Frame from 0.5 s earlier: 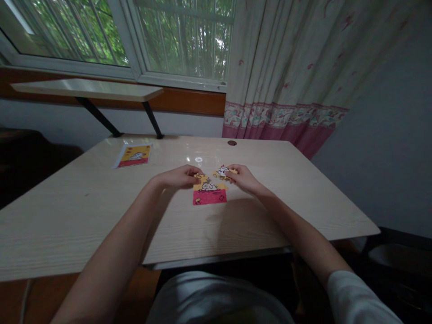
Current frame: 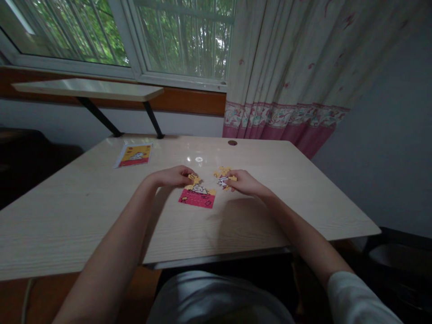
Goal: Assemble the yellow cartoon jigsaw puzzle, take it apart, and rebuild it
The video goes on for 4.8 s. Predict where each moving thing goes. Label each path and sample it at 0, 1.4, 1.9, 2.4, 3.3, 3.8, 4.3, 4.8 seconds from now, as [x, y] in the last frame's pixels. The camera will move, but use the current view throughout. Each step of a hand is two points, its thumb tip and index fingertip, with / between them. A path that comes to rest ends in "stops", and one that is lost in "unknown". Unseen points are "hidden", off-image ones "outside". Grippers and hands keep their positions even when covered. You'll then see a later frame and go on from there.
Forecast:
yellow and white puzzle section: [225, 182] [227, 169] [226, 170] [235, 169] [232, 170] [233, 169] [227, 170] [230, 168]
right hand: [225, 181]/[224, 183] [227, 166]/[227, 168] [227, 169]/[230, 171] [232, 166]/[233, 168] [229, 168]/[229, 172] [232, 163]/[230, 166] [229, 165]/[225, 167] [230, 164]/[226, 164]

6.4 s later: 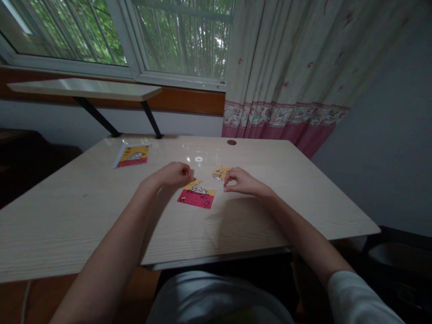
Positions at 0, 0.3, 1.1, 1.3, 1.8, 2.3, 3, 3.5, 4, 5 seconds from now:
pink and yellow cartoon jigsaw puzzle: [196, 194] [197, 195] [198, 196] [198, 196] [199, 196] [199, 198] [199, 198] [199, 198] [199, 198] [210, 198]
left hand: [193, 178]/[190, 179] [191, 191]/[190, 181] [207, 189]/[203, 185] [207, 189]/[207, 181] [212, 176]/[211, 174] [210, 176]/[209, 174] [214, 177]/[215, 178] [216, 182]/[215, 182] [203, 171]/[204, 170] [198, 201]/[204, 189]
right hand: [224, 189]/[226, 185] [227, 180]/[227, 180] [221, 183]/[219, 184] [221, 182]/[219, 183] [218, 183]/[217, 179] [218, 187]/[217, 185] [222, 188]/[222, 185] [223, 189]/[224, 185] [210, 196]/[209, 188] [223, 194]/[219, 191]

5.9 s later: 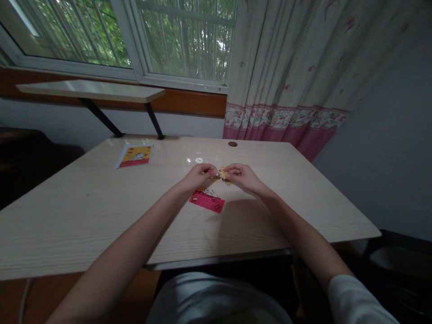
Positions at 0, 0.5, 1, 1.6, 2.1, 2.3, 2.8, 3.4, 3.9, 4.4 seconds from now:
pink and yellow cartoon jigsaw puzzle: [207, 200] [207, 200] [207, 200] [208, 200] [213, 197] [213, 193] [214, 187] [214, 185] [214, 183] [223, 182]
left hand: [218, 172]/[216, 176] [221, 174]/[217, 178] [210, 173]/[209, 174] [200, 204]/[203, 188] [205, 204]/[206, 198] [208, 199]/[208, 197] [213, 193]/[211, 193] [215, 183]/[211, 187] [213, 182]/[212, 184] [209, 189]/[208, 183]
right hand: [224, 177]/[224, 172] [225, 177]/[226, 172] [233, 175]/[228, 175] [217, 215]/[218, 198] [222, 207]/[216, 195] [219, 199]/[220, 196] [218, 182]/[220, 185] [218, 179]/[219, 180] stops

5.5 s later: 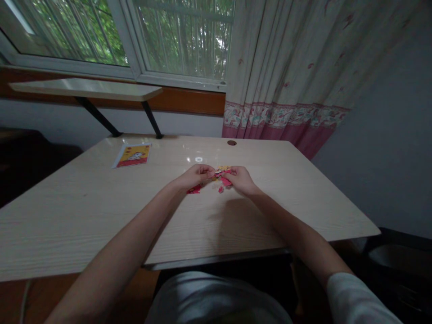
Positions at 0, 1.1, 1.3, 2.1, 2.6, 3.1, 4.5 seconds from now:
pink and yellow cartoon jigsaw puzzle: [223, 178] [233, 176] [233, 177] [227, 172] [231, 174] [222, 174] [223, 171]
right hand: [222, 175]/[223, 177] [228, 171]/[229, 175] [230, 172]/[229, 171] [226, 167]/[227, 170] [227, 166]/[228, 166] [222, 170]/[222, 167] [224, 166]/[226, 168]

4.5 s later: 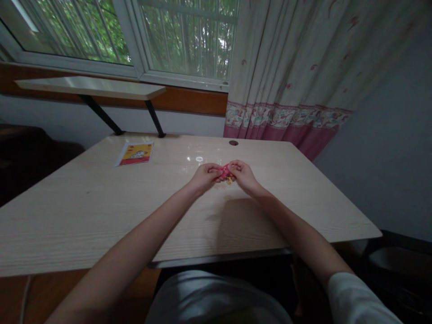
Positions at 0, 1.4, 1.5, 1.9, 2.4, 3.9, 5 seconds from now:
left hand: [227, 172]/[224, 171] [225, 170]/[223, 169] [224, 169]/[222, 168] [225, 169]/[223, 168] [218, 172]/[217, 170] [224, 186]/[222, 184] [198, 194]/[198, 184]
right hand: [227, 166]/[229, 168] [225, 169]/[227, 167] [224, 170]/[226, 168] [224, 172]/[225, 173] [232, 174]/[232, 171] [235, 173]/[233, 173] [223, 185]/[221, 187]

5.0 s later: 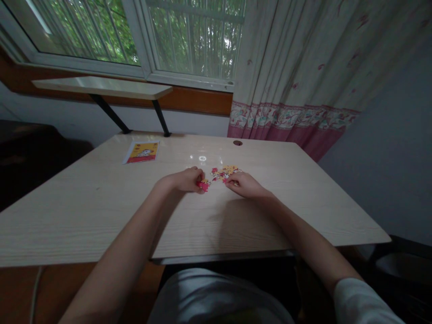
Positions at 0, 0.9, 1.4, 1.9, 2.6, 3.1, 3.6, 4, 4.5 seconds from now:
small pink puzzle section: [203, 185] [208, 186] [212, 183] [217, 179] [218, 173] [225, 171] [226, 171] [222, 172] [224, 174]
left hand: [203, 192]/[202, 183] [206, 193]/[207, 184] [211, 187]/[212, 184] [224, 178]/[223, 172] [222, 170]/[218, 167] [228, 172]/[224, 168] [226, 170]/[223, 167] [225, 172]/[224, 168] [226, 175]/[220, 169]
right hand: [228, 185]/[226, 186] [222, 187]/[220, 185] [223, 183]/[221, 181] [222, 179]/[220, 180] [232, 172]/[230, 174] [227, 171]/[228, 174] [232, 169]/[232, 168] [235, 171]/[231, 170] [232, 168]/[231, 172]

